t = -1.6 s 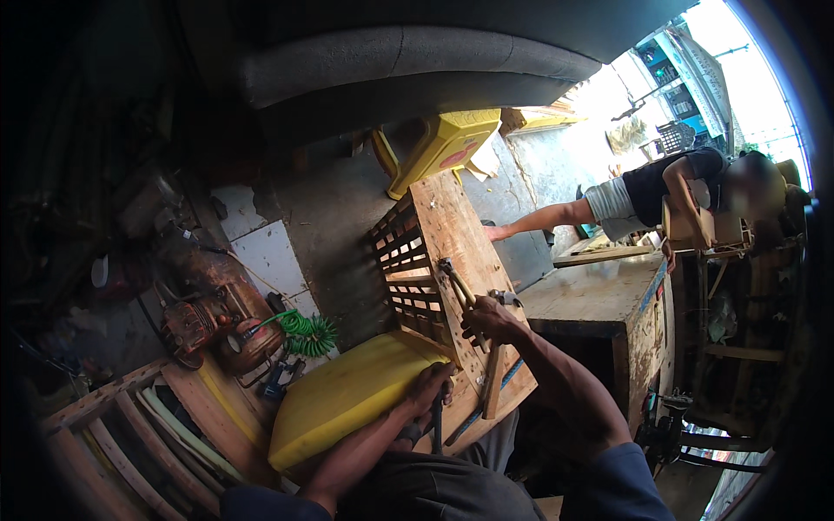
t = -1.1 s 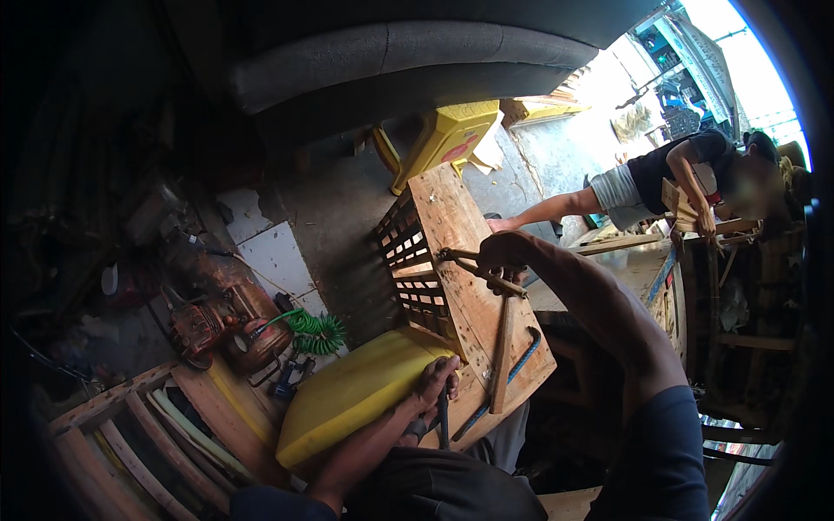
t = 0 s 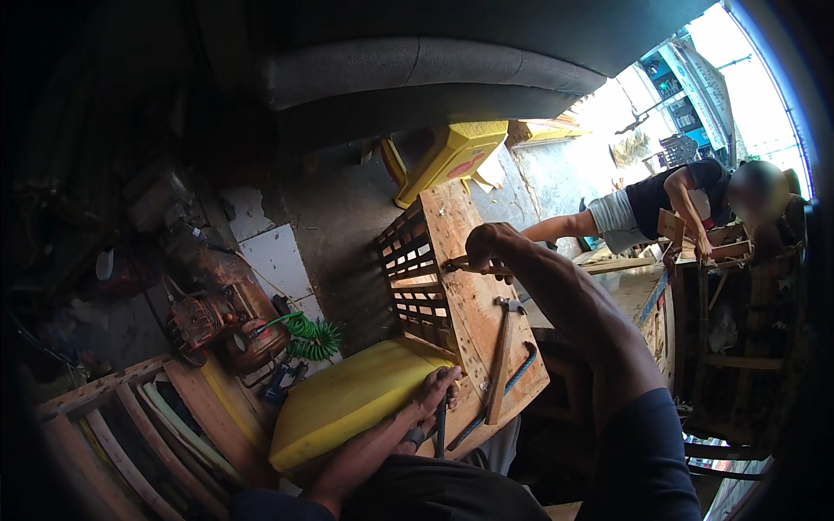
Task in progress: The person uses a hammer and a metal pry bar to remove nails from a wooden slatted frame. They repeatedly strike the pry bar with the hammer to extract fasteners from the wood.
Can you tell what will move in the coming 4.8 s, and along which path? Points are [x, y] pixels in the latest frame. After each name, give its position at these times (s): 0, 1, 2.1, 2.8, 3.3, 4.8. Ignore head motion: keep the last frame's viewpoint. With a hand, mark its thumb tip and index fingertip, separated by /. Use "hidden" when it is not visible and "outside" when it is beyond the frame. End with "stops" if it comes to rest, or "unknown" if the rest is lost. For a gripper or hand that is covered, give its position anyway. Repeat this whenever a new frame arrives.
yellow-handled pincers: [469, 264] [462, 265] [605, 361] [527, 367] [506, 361] [518, 371]
claw hammer with wooden handle: [502, 352] [502, 352] [502, 352] [502, 352] [502, 352] [553, 377]
dark metal pry bar with forked hook: [440, 417] [438, 420] [431, 416] [446, 389] [496, 291] [486, 292]
left hand: [458, 369]/[456, 379] [454, 370]/[452, 381] [440, 379]/[438, 389] [462, 345]/[459, 370] [543, 313]/[519, 311] [529, 285]/[505, 298]
right hand: [485, 272]/[486, 269] [478, 277]/[488, 275] [609, 357]/[603, 354] [519, 377]/[528, 373] [478, 368]/[500, 358] [532, 396]/[547, 389]

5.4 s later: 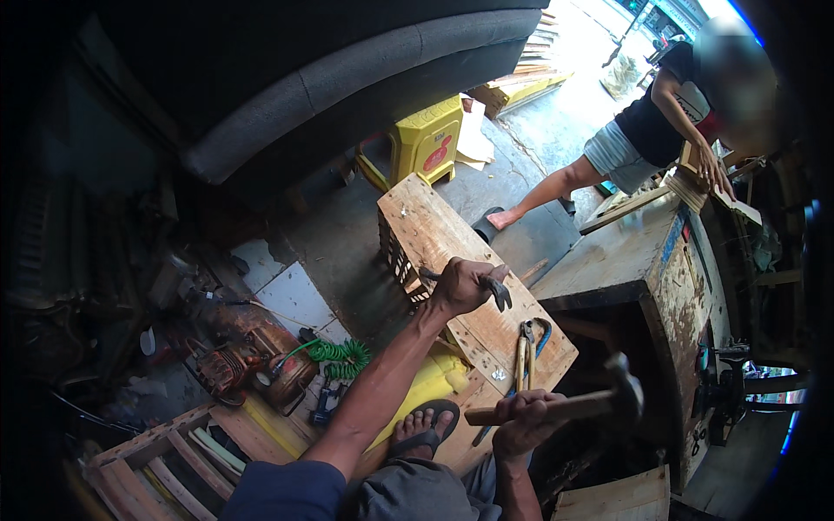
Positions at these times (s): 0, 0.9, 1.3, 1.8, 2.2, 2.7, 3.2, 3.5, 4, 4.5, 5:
claw hammer with wooden handle: [577, 406] [539, 369] [549, 360] [548, 353] [596, 371] [535, 365] [565, 388] [558, 386] [555, 401] [551, 396] [599, 379]
dark metal pry bar with forked hook: [465, 280] [465, 283] [462, 289] [463, 287] [465, 287] [451, 311] [464, 297] [465, 293] [418, 306] [468, 295] [463, 292]
left hand: [506, 272]/[484, 287] [502, 278]/[480, 292] [500, 282]/[478, 295] [504, 280]/[484, 289] [508, 283]/[491, 292] [488, 346]/[472, 340] [511, 298]/[486, 308] [511, 295]/[489, 307] [459, 338]/[435, 336] [508, 286]/[487, 300] [501, 277]/[481, 295]
right hand: [540, 403]/[544, 391] [515, 382]/[523, 383] [524, 386]/[531, 388] [532, 380]/[544, 383] [554, 387]/[571, 383] [530, 397]/[547, 393] [548, 415]/[556, 414] [541, 412]/[550, 414] [535, 421]/[537, 429] [533, 419]/[539, 423] [576, 399]/[573, 405]

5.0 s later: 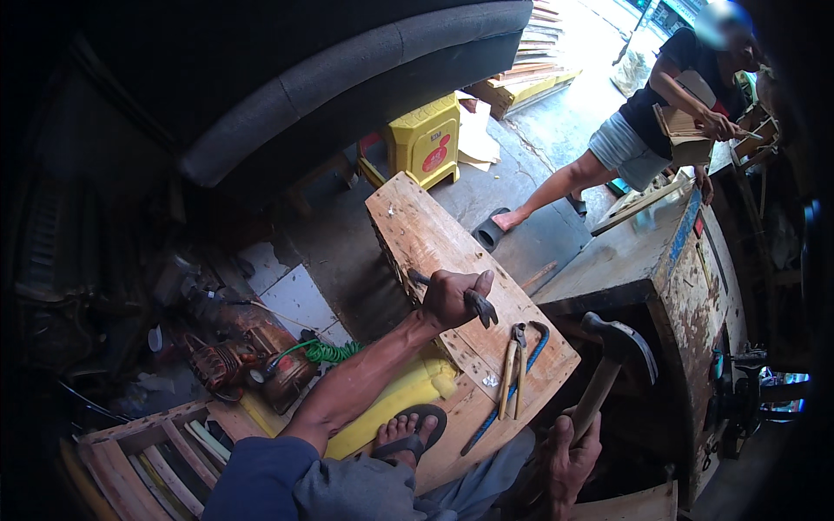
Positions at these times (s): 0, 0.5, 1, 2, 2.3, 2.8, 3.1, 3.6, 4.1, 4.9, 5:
claw hammer with wooden handle: [593, 395] [654, 459] [513, 377] [597, 354] [608, 360] [556, 362] [541, 362] [553, 375] [551, 379] [527, 384] [535, 379]
dark metal pry bar with forked hook: [452, 292] [450, 284] [450, 286] [450, 285] [453, 288] [462, 290] [458, 289] [470, 296] [462, 295] [457, 308] [459, 306]
left hand: [492, 276]/[473, 296] [489, 270]/[472, 291] [489, 272]/[469, 287] [492, 283]/[468, 298] [497, 281]/[475, 294] [506, 281]/[482, 292] [506, 289]/[481, 296] [517, 297]/[493, 304] [503, 299]/[486, 304] [505, 318]/[485, 322] [503, 322]/[485, 326]
right hand: [566, 415]/[564, 421] [630, 479]/[615, 442] [502, 392]/[508, 399] [569, 386]/[576, 389] [581, 389]/[579, 397] [551, 381]/[569, 385] [537, 399]/[556, 399] [546, 401]/[560, 404] [533, 405]/[548, 407] [522, 405]/[535, 410] [525, 404]/[538, 412]

